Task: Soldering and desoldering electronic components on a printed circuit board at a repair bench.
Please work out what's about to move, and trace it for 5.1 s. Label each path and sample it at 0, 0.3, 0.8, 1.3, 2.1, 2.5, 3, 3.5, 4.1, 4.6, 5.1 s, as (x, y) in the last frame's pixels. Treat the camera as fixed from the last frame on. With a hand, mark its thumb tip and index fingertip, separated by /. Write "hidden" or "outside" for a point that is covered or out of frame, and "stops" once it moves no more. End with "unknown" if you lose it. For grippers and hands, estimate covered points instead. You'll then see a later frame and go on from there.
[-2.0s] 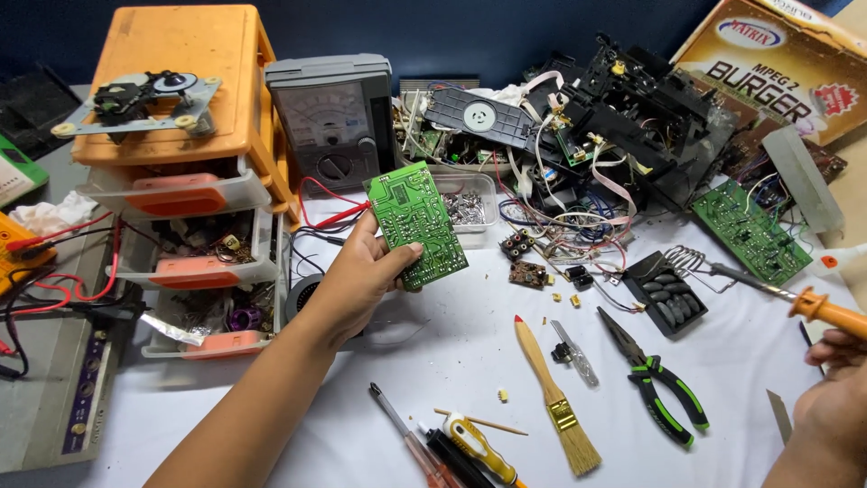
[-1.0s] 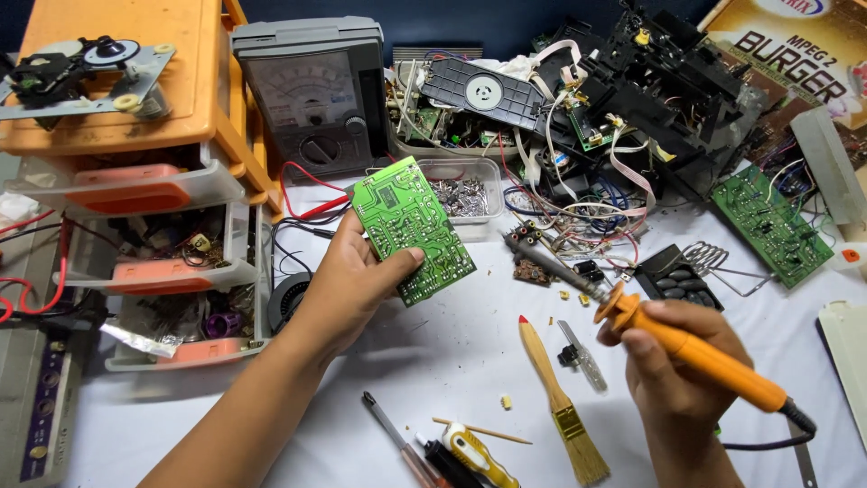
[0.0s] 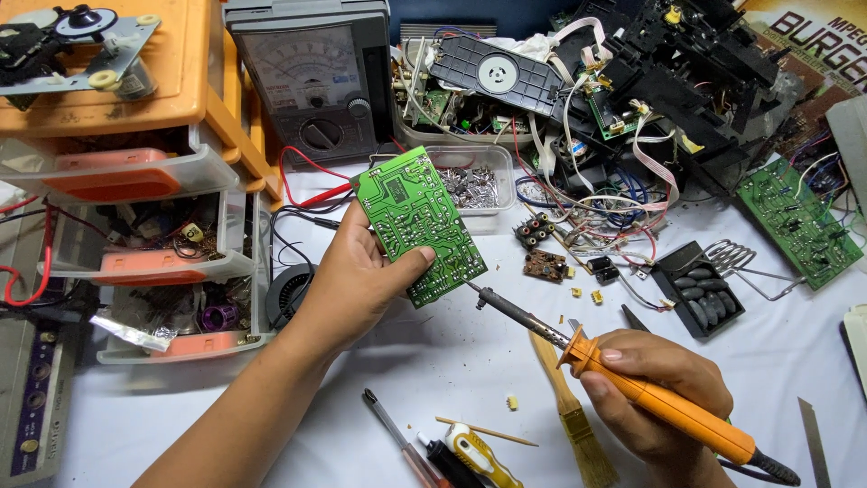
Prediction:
orange soldering iron: (599, 361) (597, 360) (594, 362) (593, 360) (621, 361) (649, 351) (645, 348) (648, 346) (643, 339) (596, 362) (587, 359)
right hand: (593, 376)/(614, 356) (592, 375)/(611, 355) (587, 376)/(605, 358) (587, 373)/(604, 355) (624, 374)/(642, 355) (656, 362)/(680, 351) (649, 358)/(669, 346) (653, 357)/(674, 343) (646, 350)/(667, 340) (597, 372)/(614, 354) (584, 372)/(601, 354)

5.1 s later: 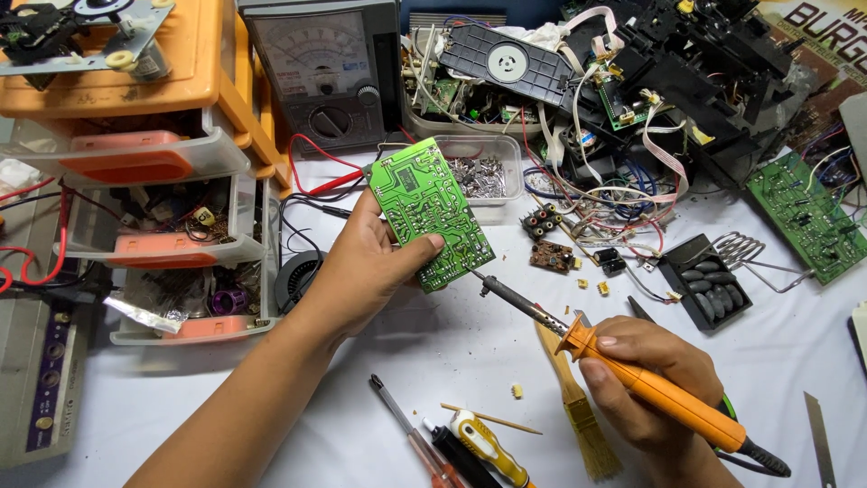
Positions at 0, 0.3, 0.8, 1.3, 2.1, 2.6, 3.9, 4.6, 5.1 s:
green and brown circuit board: (429, 214) (429, 215) (429, 214) (430, 214) (430, 215) (425, 213) (422, 210) (432, 210) (451, 213)
orange soldering iron: (593, 348) (591, 349) (592, 349) (591, 350) (656, 341) outside (828, 291) (855, 308) (855, 308)
left hand: (438, 236)/(420, 179) (438, 237)/(421, 179) (438, 237)/(420, 181) (439, 237)/(421, 180) (438, 237)/(419, 181) (436, 237)/(416, 185) (426, 231)/(415, 185) (430, 235)/(419, 180) (442, 248)/(441, 211)
right hand: (590, 361)/(607, 344) (589, 362)/(606, 344) (589, 360)/(606, 344) (591, 361)/(607, 345) (661, 354)/(687, 342) outside (850, 295)/(860, 282) (664, 303)/(676, 289) (582, 288)/(574, 266)

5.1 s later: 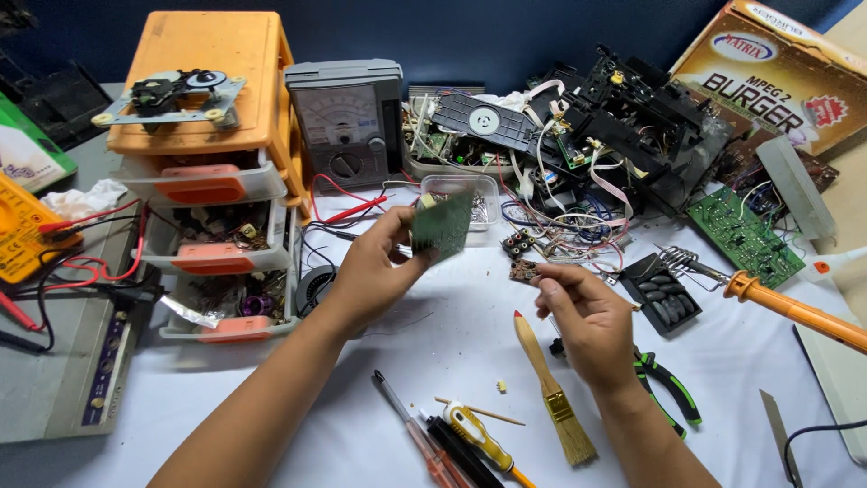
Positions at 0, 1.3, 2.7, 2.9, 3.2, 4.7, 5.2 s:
green and brown circuit board: (442, 226) (483, 278) (473, 262) stops
left hand: (434, 254)/(434, 226) (425, 250)/(426, 215) (440, 300)/(431, 218) stops
right hand: (548, 285)/(541, 269) (525, 296)/(508, 303) (521, 308)/(529, 256) (522, 305)/(530, 256) stops

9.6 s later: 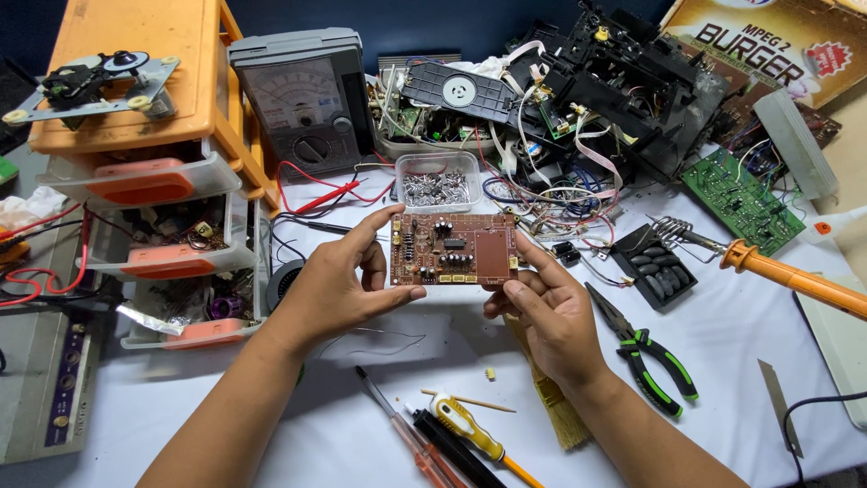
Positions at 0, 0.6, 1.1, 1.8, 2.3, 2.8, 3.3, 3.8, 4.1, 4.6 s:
green and brown circuit board: (454, 249) (454, 249) (466, 241) (457, 251) (458, 256) (458, 257) (460, 256) (468, 261) stops
left hand: (414, 296)/(404, 208) (413, 293)/(404, 200) (347, 221)/(360, 234) (379, 241)/(393, 207) (387, 261)/(396, 221) (392, 263)/(397, 226) (392, 259)/(397, 218) (400, 266)/(410, 242) (406, 269)/(415, 260) (409, 277)/(415, 267)
right hand: (511, 288)/(515, 236) (510, 288)/(518, 236) (522, 277)/(526, 232) (515, 284)/(521, 236) (517, 286)/(524, 238) (516, 285)/(526, 237) (520, 286)/(528, 240) (532, 277)/(533, 235) stops

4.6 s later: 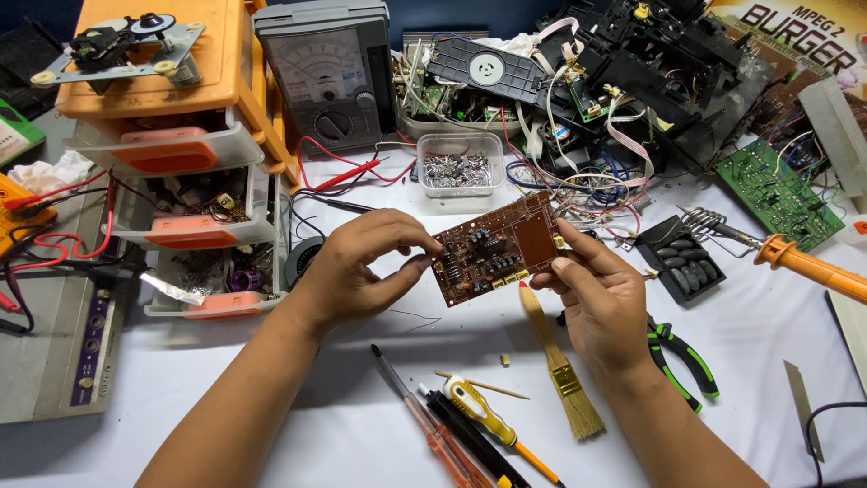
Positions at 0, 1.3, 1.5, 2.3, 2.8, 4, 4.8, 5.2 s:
green and brown circuit board: (496, 247) (498, 260) (503, 252) (485, 247) (451, 243) (433, 255) (423, 231) (429, 250)
orange soldering iron: (784, 258) (784, 258) (784, 258) (784, 258) (784, 258) (784, 258) (814, 270) outside
left hand: (432, 258)/(440, 248) (421, 257)/(436, 240) (427, 256)/(435, 237) (420, 240)/(431, 228) (419, 233)/(420, 203) (431, 230)/(416, 188) (430, 205)/(429, 165) (435, 213)/(441, 180)
right hand: (559, 265)/(562, 224) (571, 271)/(571, 247) (574, 269)/(571, 245) (548, 252)/(543, 274) (503, 283)/(494, 291) (704, 295)/(680, 309) (832, 268)/(831, 267) outside

